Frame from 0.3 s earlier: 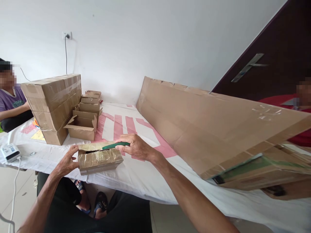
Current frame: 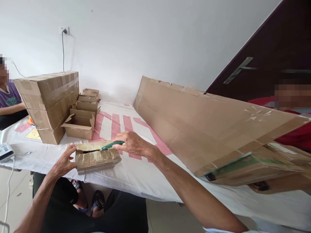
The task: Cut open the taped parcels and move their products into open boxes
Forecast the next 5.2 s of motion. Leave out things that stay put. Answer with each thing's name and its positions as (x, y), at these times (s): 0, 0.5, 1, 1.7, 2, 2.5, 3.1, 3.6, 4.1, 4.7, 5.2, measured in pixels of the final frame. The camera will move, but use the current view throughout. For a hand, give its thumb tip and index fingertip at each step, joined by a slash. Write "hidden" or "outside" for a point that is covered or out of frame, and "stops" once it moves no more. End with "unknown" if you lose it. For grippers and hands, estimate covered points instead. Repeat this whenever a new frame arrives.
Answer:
small cardboard box with wrinkled tape: (97, 157) (98, 155) (98, 155) (101, 152) (100, 154) (97, 154) (97, 155) (98, 152) (110, 156) (110, 161) (110, 161)
green utility knife: (112, 145) (131, 153) (139, 168) stops
red and clear rice cracker packet: hidden (98, 152) (98, 152) (98, 152) (98, 152) (94, 154) (92, 155) (94, 151) (104, 130) (93, 133) (94, 125)
left hand: (79, 162)/(84, 150) (83, 160)/(82, 141) (81, 167)/(82, 140) (80, 143)/(80, 134) (75, 147)/(76, 145) (88, 163)/(81, 146) (88, 164)/(82, 148) (89, 163)/(81, 145) (93, 156)/(89, 143) (72, 134)/(86, 142) (88, 140)/(82, 125)
right hand: (117, 144)/(117, 148) (134, 155)/(131, 153) (114, 154)/(114, 146) (119, 139)/(115, 135) (121, 142)/(114, 136) (108, 151)/(106, 151) (105, 156)/(107, 158) (105, 141)/(103, 147) (121, 123)/(119, 125) (111, 118)/(107, 121) (106, 121)/(103, 115)

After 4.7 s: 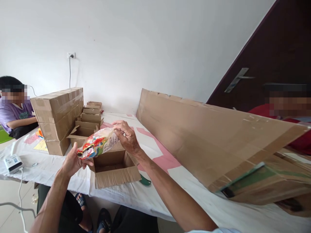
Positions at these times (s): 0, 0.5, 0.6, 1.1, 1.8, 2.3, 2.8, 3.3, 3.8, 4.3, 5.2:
small cardboard box with wrinkled tape: (114, 168) (114, 168) (114, 168) (114, 168) (114, 168) (114, 168) (114, 168) (114, 168) (114, 168) (114, 168) (119, 157)
red and clear rice cracker packet: (98, 144) (99, 136) (100, 135) (102, 135) (104, 151) (103, 128) (103, 130) (102, 132) (103, 132) (97, 126) (73, 136)
left hand: (79, 144)/(92, 152) (93, 150)/(88, 136) (93, 149)/(91, 138) (93, 147)/(92, 137) (94, 139)/(96, 138) (96, 135)/(93, 128) (97, 142)/(96, 131) (95, 146)/(96, 133) (94, 145)/(95, 134) (96, 135)/(93, 128) (73, 148)/(67, 139)
right hand: (114, 129)/(111, 132) (110, 132)/(107, 126) (109, 134)/(107, 128) (110, 135)/(108, 128) (108, 147)/(105, 135) (111, 134)/(109, 131) (111, 135)/(108, 133) (110, 134)/(109, 132) (111, 136)/(110, 136) (106, 131)/(104, 131) (123, 166)/(124, 171)

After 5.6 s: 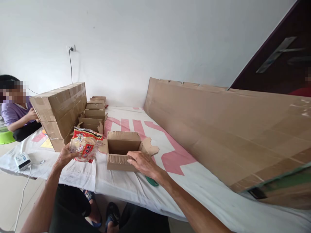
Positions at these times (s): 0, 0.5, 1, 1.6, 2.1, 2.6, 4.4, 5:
small cardboard box with wrinkled tape: (125, 152) (133, 137) (133, 135) (138, 134) (138, 133) (138, 135) stops
red and clear rice cracker packet: (85, 144) (87, 143) (92, 143) (88, 142) (89, 140) stops
left hand: (83, 154)/(80, 146) (85, 152)/(81, 144) (81, 143)/(87, 141) (88, 150)/(83, 140) (89, 146)/(86, 137) (90, 145)/(86, 137) stops
right hand: (129, 160)/(130, 163) (132, 147)/(132, 150) (132, 145)/(131, 146) (141, 146)/(146, 138) (140, 147)/(154, 137) (146, 147)/(154, 139) (140, 152)/(142, 140) (140, 152)/(140, 140)

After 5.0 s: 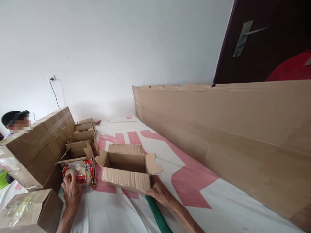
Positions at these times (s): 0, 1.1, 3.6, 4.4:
small cardboard box with wrinkled tape: (126, 169) (128, 169) (78, 163) (78, 163)
red and clear rice cracker packet: (79, 173) (84, 159) hidden hidden
left hand: (78, 183)/(76, 172) (83, 166)/(80, 158) (83, 187)/(83, 176) unknown
right hand: (140, 186)/(138, 168) (137, 187)/(134, 175) (93, 177)/(95, 162) unknown

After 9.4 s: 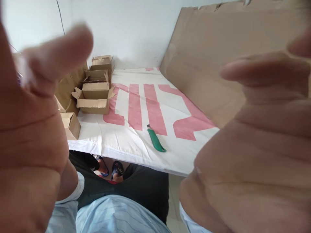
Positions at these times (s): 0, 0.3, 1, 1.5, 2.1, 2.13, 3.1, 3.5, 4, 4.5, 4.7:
green utility knife: (155, 139) (155, 139) (155, 139) (155, 139) (152, 136) (152, 135) (133, 120) (99, 132) (96, 133) (92, 131) (91, 132)
small cardboard box with yellowish tape: (69, 126) (69, 126) (61, 130) (98, 132) (101, 130) (101, 130) (104, 135) (103, 136) stops

